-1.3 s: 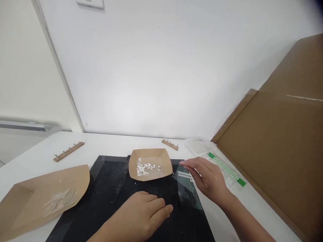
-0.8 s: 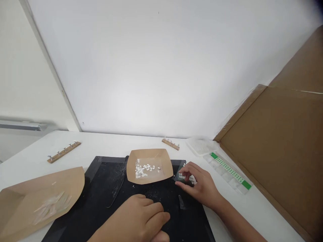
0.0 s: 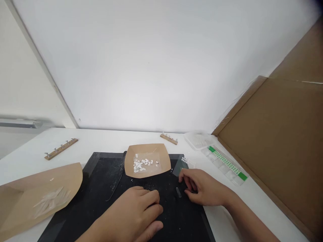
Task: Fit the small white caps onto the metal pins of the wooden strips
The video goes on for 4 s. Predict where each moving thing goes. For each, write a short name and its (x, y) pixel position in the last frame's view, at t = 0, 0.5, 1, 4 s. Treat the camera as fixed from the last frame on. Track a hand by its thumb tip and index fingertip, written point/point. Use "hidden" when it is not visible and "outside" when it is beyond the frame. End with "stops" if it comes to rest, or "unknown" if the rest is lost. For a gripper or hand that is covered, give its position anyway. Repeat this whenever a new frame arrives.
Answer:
clear sheet with white dots: (187, 188) (187, 190) (192, 180) (187, 175)
left hand: (161, 222)/(163, 215) (159, 217)/(160, 214) (159, 213)/(160, 214) (74, 155)/(74, 151)
right hand: (190, 193)/(183, 185) (182, 197)/(180, 192) (182, 181)/(185, 182) (183, 171)/(179, 165)

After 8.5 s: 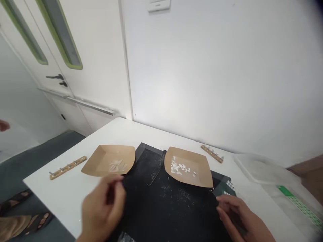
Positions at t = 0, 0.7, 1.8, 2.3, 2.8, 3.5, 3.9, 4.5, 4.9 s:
short wooden strip with pins: (212, 154) (212, 154) (212, 154) (212, 154) (212, 154) (220, 150) (196, 202) (165, 216) (165, 216)
clear sheet with white dots: hidden (232, 203) hidden (229, 213) (235, 212) (243, 219) stops
left hand: (118, 180)/(119, 177) (200, 210)/(194, 214) unknown
right hand: (219, 209)/(217, 199) (235, 192)/(232, 186) (213, 191)/(212, 194) (226, 186)/(226, 190) (227, 184)/(229, 190) (241, 186)/(242, 178) (221, 207)/(223, 192) (174, 221)/(174, 220) (176, 216)/(174, 215)

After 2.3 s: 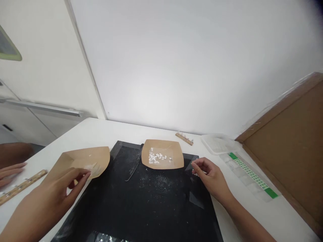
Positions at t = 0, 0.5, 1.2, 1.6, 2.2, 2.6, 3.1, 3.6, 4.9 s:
short wooden strip with pins: (184, 138) (184, 138) (190, 134) (168, 182) (143, 202) (143, 202) (138, 211) hidden (149, 203)
clear sheet with white dots: (196, 183) (201, 181) (206, 184) stops
small metal pin with white cap: hidden hidden hidden hidden hidden (152, 197) (154, 201) (148, 210) (148, 211)
left hand: (86, 176)/(85, 175) (169, 131)/(170, 125) (189, 135)/(189, 132) (163, 182)/(159, 179) (140, 206)/(141, 205) (141, 205)/(142, 202) (139, 205)/(146, 195) (141, 213)/(149, 216) (141, 214)/(145, 220)
right hand: (192, 162)/(194, 165) (194, 160)/(197, 164) (204, 159)/(205, 152) (186, 180)/(187, 167) (150, 204)/(150, 203) (152, 199)/(150, 199) (150, 204)/(150, 205) (149, 210)/(147, 219) (151, 215)/(151, 224)

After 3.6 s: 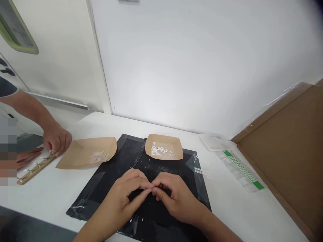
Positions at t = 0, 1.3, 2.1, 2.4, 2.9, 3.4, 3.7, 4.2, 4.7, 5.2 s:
small metal pin with white cap: (153, 188) (153, 189) (173, 171) (176, 168) (175, 169) (175, 172) (176, 174) (176, 173) stops
left hand: (148, 188)/(155, 191) (148, 190)/(150, 195) (169, 171)/(171, 173) (172, 167)/(177, 167) (170, 169)/(176, 170) (172, 173)/(177, 171) (171, 171)/(175, 171) (171, 172)/(177, 172) (170, 171)/(174, 174) (169, 171)/(175, 172)
right hand: (154, 189)/(152, 195) (156, 192)/(156, 198) (170, 171)/(170, 174) (174, 167)/(174, 175) (174, 168)/(175, 176) (174, 176)/(176, 178) (175, 178)/(176, 175) (178, 172)/(175, 174) stops

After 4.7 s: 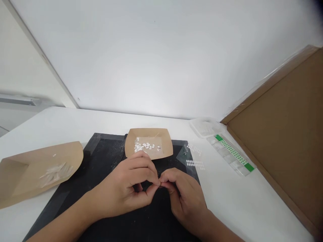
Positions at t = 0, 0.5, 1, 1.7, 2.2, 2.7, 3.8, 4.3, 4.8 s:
right hand: (167, 180)/(161, 185) (169, 179)/(162, 184) (167, 179)/(160, 182) (162, 179)/(159, 185) (161, 177)/(158, 184) (158, 177)/(158, 184) (155, 180)/(155, 186) (157, 178)/(157, 185) (157, 178)/(158, 184)

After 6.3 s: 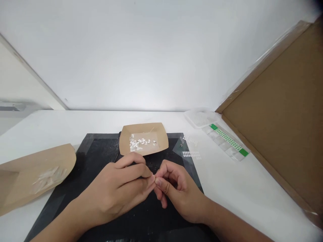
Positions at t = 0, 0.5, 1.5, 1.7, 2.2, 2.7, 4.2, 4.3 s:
small metal pin with white cap: (155, 178) (158, 187) (161, 171) (161, 172) (160, 175) (161, 175) (157, 178) (157, 178)
left hand: (150, 181)/(150, 190) (154, 186)/(156, 188) (153, 174)/(161, 171) (153, 174)/(160, 175) (153, 175)/(157, 181) (152, 174)/(157, 179) (151, 172)/(150, 185) (150, 174)/(149, 186)
right hand: (153, 176)/(159, 184) (159, 180)/(160, 186) (161, 171)/(160, 177) (160, 170)/(160, 177) (161, 175)/(159, 180) (160, 175)/(159, 180) (152, 178)/(156, 184) (152, 177)/(156, 185)

